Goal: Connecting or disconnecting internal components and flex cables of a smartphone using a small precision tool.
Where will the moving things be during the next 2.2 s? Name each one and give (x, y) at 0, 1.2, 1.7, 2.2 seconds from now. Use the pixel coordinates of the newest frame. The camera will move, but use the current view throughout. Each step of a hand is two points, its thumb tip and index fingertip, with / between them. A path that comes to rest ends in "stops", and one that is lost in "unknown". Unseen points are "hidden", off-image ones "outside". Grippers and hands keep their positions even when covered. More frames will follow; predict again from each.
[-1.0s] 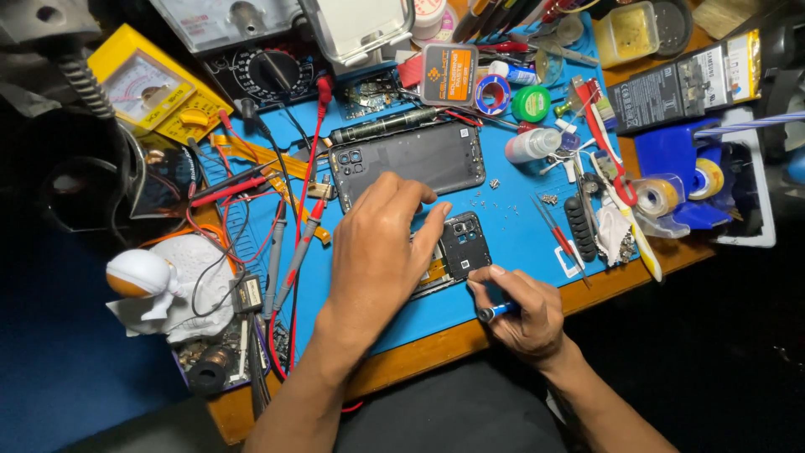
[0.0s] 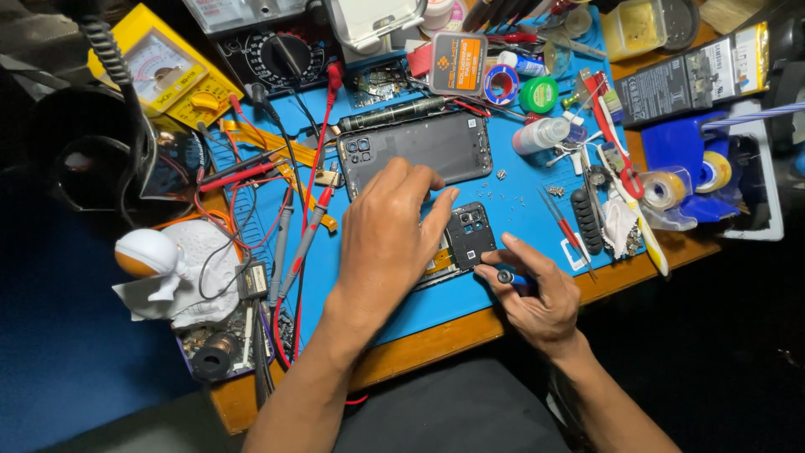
blue precision screwdriver: (511, 278) (562, 226) (560, 212) (532, 198)
left hand: (450, 192)/(438, 189) (442, 276)/(453, 215) (436, 276)/(449, 223) (437, 276)/(446, 222)
right hand: (478, 265)/(501, 234) (530, 216)/(553, 185) (529, 205)/(548, 173) (511, 193)/(522, 161)

